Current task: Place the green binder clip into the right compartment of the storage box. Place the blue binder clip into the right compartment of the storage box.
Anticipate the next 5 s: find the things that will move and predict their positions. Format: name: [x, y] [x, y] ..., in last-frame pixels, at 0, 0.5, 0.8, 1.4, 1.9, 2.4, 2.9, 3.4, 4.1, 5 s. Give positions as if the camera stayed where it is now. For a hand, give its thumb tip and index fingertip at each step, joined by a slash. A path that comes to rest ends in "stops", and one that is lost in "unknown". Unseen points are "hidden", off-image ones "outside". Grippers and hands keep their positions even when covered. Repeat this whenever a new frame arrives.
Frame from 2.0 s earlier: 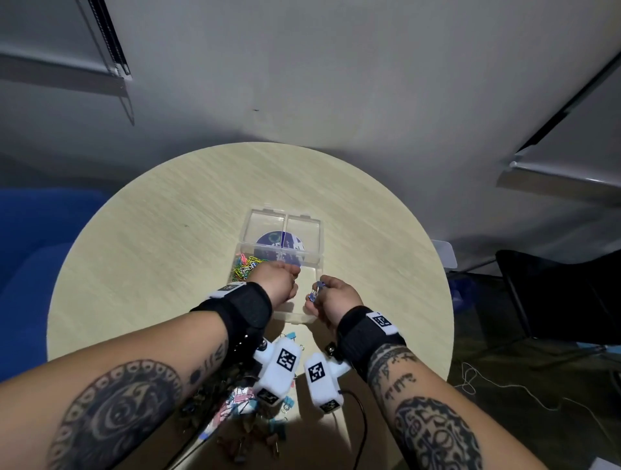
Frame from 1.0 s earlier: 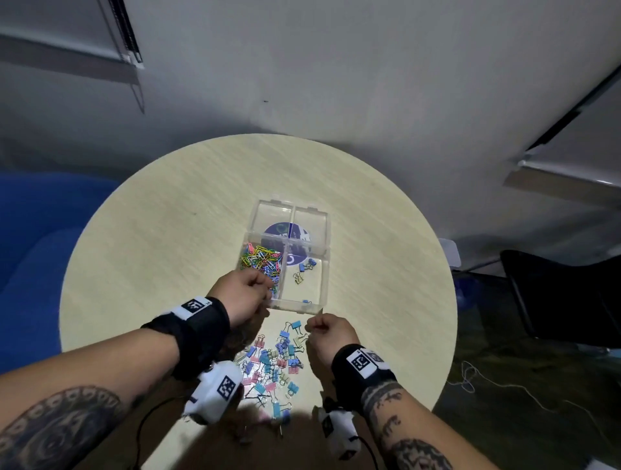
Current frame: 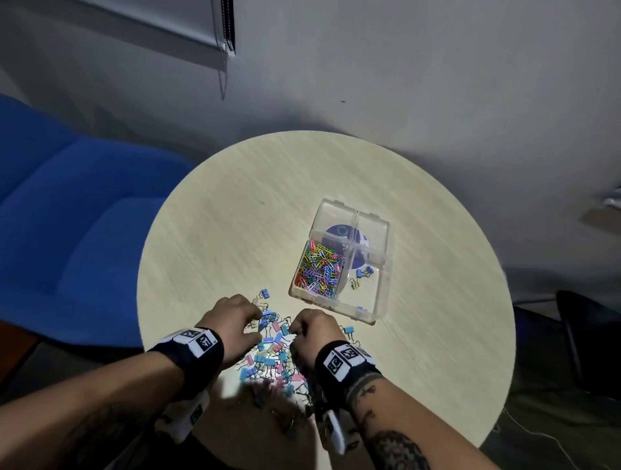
green binder clip: hidden hidden hidden [282, 321] [325, 318] [335, 309] [343, 301] [352, 294] stops
left hand: [261, 334]/[260, 314] [268, 320]/[270, 322] [260, 309]/[268, 307] [259, 315]/[251, 323] [276, 313]/[270, 320] [323, 277]/[337, 282] [380, 264]/[384, 263] [354, 276]/[358, 283] [288, 345]/[296, 336] [300, 333]/[309, 327]
right hand: [307, 336]/[294, 333] [346, 342]/[343, 336] [316, 322]/[321, 341] [277, 324]/[285, 322] [327, 317]/[324, 330] [381, 309]/[380, 305] [387, 307]/[383, 290] [383, 326]/[380, 316] [328, 345]/[323, 345] [331, 370]/[335, 368]

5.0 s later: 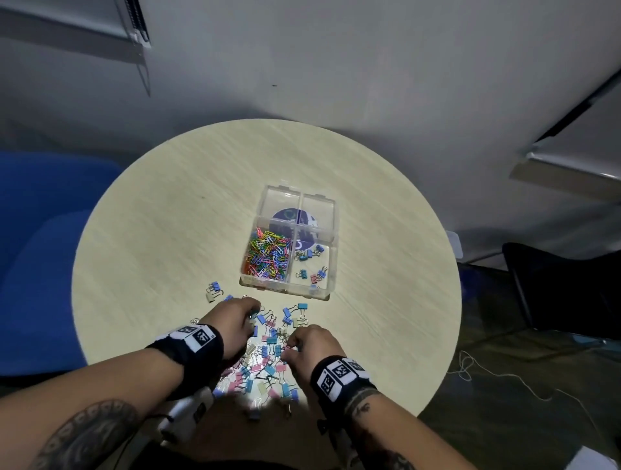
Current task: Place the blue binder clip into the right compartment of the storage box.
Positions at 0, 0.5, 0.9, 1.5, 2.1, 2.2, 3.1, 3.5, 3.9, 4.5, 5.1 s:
blue binder clip: hidden hidden hidden [333, 357] [324, 272] hidden hidden hidden hidden hidden hidden
blue binder clip: hidden hidden hidden hidden hidden hidden [226, 303] [226, 303] [226, 303] [226, 303] [238, 305]
left hand: [250, 319]/[260, 312] [245, 311]/[245, 321] [265, 328]/[271, 334] [281, 339]/[276, 346] [312, 262]/[317, 261] [315, 249]/[318, 252] [218, 269]/[224, 270] [209, 306]/[220, 293] [186, 312]/[195, 309] [177, 303]/[174, 293] [193, 326]/[187, 320]
right hand: [285, 349]/[290, 346] [305, 336]/[306, 345] [320, 347]/[321, 343] [330, 355]/[320, 340] [334, 288]/[332, 270] [330, 271]/[327, 257] [270, 304]/[260, 304] [245, 319]/[235, 303] [249, 315]/[236, 309] [241, 298]/[223, 293] [226, 309]/[225, 310]

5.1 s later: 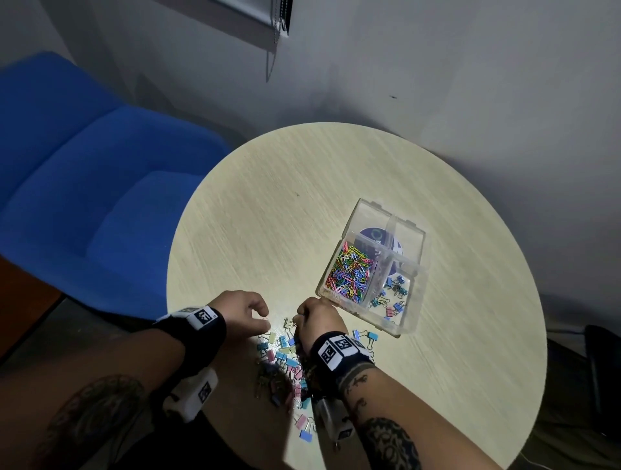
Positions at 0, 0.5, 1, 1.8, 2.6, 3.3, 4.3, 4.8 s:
blue binder clip: [317, 318] [330, 325] hidden hidden hidden hidden hidden hidden
left hand: [270, 324]/[265, 316] [276, 306]/[273, 314] [382, 289]/[383, 298] [406, 291]/[411, 284] [418, 283]/[416, 286] [324, 336]/[323, 338] [345, 372]/[344, 376] [348, 340]/[360, 340]
right hand: [301, 316]/[300, 317] [335, 320]/[329, 324] [425, 315]/[408, 324] [421, 315]/[418, 297] [416, 353]/[413, 341] [360, 381]/[370, 383] [404, 384]/[401, 384] [355, 359]/[351, 365]

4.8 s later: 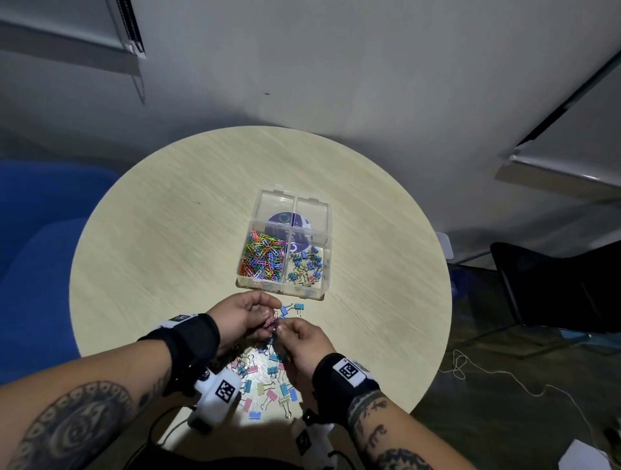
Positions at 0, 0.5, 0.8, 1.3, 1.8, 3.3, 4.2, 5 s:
left hand: [266, 314]/[276, 310] [286, 298]/[287, 298] [306, 271]/[305, 272] [301, 246]/[317, 236] [268, 271]/[279, 269] [215, 320]/[209, 327] [189, 348]/[190, 351] [230, 353]/[223, 348]
right hand: [278, 328]/[274, 335] [290, 308]/[289, 316] [326, 295]/[320, 287] [329, 275]/[327, 251] [321, 306]/[317, 301] [270, 335]/[266, 340] [230, 321]/[227, 326] [309, 332]/[300, 342]

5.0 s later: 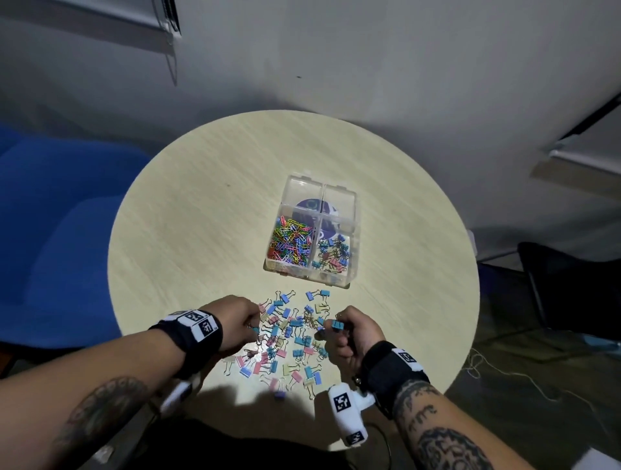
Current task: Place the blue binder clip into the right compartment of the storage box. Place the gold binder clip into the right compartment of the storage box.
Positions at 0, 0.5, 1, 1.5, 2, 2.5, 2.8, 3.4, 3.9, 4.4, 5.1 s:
green binder clip: [338, 325] [332, 325] [355, 295] [358, 252] hidden hidden hidden hidden hidden hidden hidden
left hand: [258, 334]/[251, 328] [253, 300]/[247, 307] [304, 266]/[305, 268] [339, 222]/[344, 226] [332, 225]/[340, 231] [279, 314]/[288, 313] [291, 324]/[296, 314] [286, 317]/[282, 321] [245, 295]/[251, 300] [226, 297]/[228, 289] [223, 293]/[227, 302]
right hand: [336, 319]/[327, 328] [330, 306]/[320, 318] [356, 282]/[346, 286] [363, 240]/[357, 245] [360, 253]/[355, 257] [311, 316]/[308, 315] [311, 314]/[304, 319] [307, 319]/[304, 314] [305, 310]/[310, 310] [275, 311]/[276, 314] [279, 301]/[282, 310]

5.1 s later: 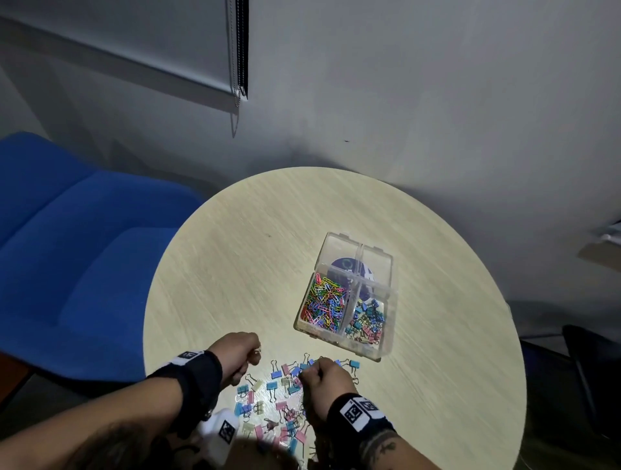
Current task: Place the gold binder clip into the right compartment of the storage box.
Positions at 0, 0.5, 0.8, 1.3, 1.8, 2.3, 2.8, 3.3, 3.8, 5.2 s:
left hand: [253, 351]/[256, 361] [278, 374]/[277, 377] [282, 391]/[276, 386] [345, 340]/[342, 346] [377, 303]/[383, 310] [308, 347]/[311, 352] [308, 373]/[319, 355] [301, 370]/[305, 368] [304, 375]/[295, 371] [370, 355]/[363, 363]
right hand: [307, 367]/[310, 379] [301, 385]/[302, 376] [308, 377]/[307, 383] [368, 354]/[363, 352] [393, 353]/[388, 342] [368, 381]/[352, 372] [356, 397]/[347, 394] [345, 399]/[334, 387] [359, 385]/[363, 393] [409, 387]/[394, 367]

